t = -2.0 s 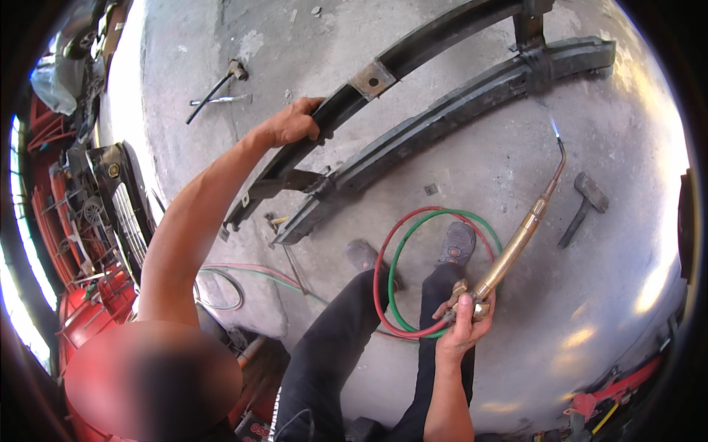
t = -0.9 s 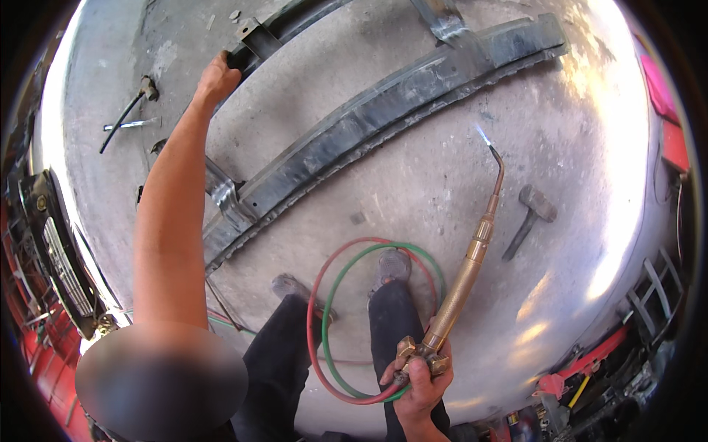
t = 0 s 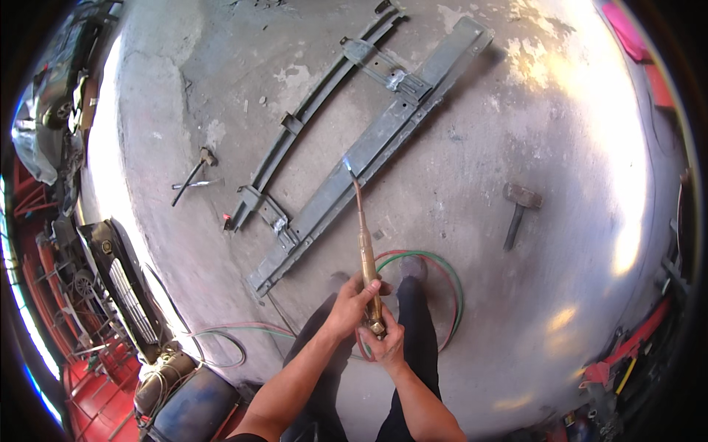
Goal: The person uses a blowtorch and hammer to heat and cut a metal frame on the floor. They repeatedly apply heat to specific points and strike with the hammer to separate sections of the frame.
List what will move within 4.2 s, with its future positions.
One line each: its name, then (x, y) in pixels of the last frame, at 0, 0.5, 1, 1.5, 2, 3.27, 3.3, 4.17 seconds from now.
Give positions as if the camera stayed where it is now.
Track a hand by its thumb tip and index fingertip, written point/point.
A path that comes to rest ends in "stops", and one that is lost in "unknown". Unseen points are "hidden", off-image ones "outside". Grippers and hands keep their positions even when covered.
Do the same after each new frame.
brass blowtorch with hoses: (367, 256) (394, 251) (370, 245) (364, 241) (372, 232) (407, 150) (407, 149) (419, 154)
left hand: (379, 280)/(384, 281) (406, 282)/(407, 279) (390, 279)/(390, 275) (389, 272)/(385, 268) (397, 263)/(393, 261) (427, 158)/(413, 154) (426, 157)/(412, 153) (321, 363)/(322, 353)
right hand: (360, 328)/(375, 300) (392, 336)/(408, 300) (465, 291)/(470, 277) (514, 244)/(524, 236) (502, 217)/(516, 217) (428, 374)/(436, 362) (431, 375)/(438, 363) (416, 388)/(429, 374)

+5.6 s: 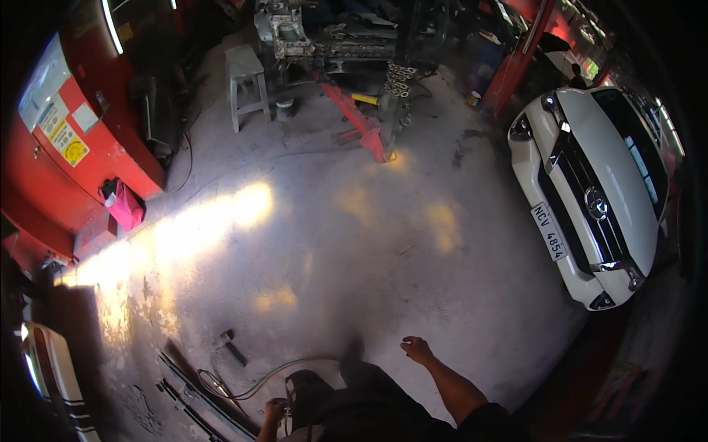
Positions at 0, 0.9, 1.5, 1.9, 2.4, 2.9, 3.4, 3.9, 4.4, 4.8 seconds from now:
flat rectangular metal plate: hidden hidden hidden hidden (396, 90) (396, 90) (400, 93) (402, 87) (427, 76) (459, 68)
left hand: (286, 400)/(285, 397) (394, 143)/(396, 145) (406, 133)/(406, 137) (443, 83)/(441, 85) (448, 79)/(446, 80) (407, 90)/(402, 88) (397, 85)/(390, 82) (405, 81)/(399, 77) (455, 63)/(452, 60) (463, 90)/(460, 92)
right hand: (400, 338)/(402, 335) (463, 252)/(461, 254) (480, 113)/(479, 116) (483, 92)/(481, 95) (466, 80)/(463, 83) (427, 88)/(424, 92) (413, 90)/(411, 96) (414, 89)/(415, 92) (433, 76)/(434, 80) (460, 73)/(462, 76)

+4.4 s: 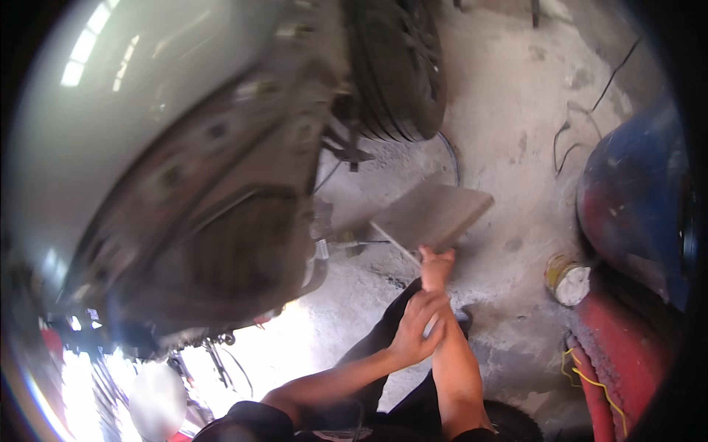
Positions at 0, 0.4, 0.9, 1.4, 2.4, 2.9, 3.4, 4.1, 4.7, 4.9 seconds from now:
brass blowtorch with hoses: hidden hidden hidden (218, 340) (218, 340) (218, 340) (218, 340) (220, 340) (201, 322) (201, 323)
flat rectangular metal plate: (431, 219) (504, 305) (402, 393) (247, 377) (209, 349) (198, 353) (197, 373) (216, 367) (218, 356) (223, 353)
left hand: (440, 320)/(444, 297) (331, 392)/(334, 385) (325, 401)/(329, 398) (269, 414)/(272, 410) (246, 421)/(248, 418) (209, 397)/(211, 396) (201, 378)/(205, 375) (216, 372)/(220, 373) (216, 356)/(222, 357) (220, 351)/(225, 351)
right hand: (422, 247)/(436, 248) (502, 313)/(517, 314) (410, 366)/(423, 356) (250, 373)/(258, 372) (206, 347)/(209, 342) (196, 352)/(199, 349) (189, 371)/(193, 369) (219, 336)/(220, 336) (200, 319)/(200, 319) (200, 321)/(200, 320)

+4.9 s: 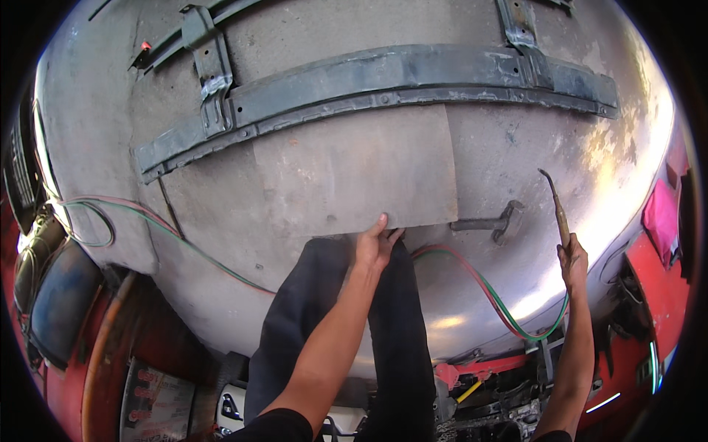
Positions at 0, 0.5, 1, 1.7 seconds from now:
brass blowtorch with hoses: (563, 224) (514, 177) (506, 180) (510, 184)
flat rectangular metal plate: (356, 171) (364, 165) (364, 165) (372, 165)
left hand: (385, 217)/(379, 205) (399, 220)/(388, 208) (288, 183)/(270, 179) (358, 112)/(385, 55)
right hand: (563, 248)/(567, 244) (510, 202)/(517, 198) (501, 202)/(508, 197) (384, 204)/(394, 215)

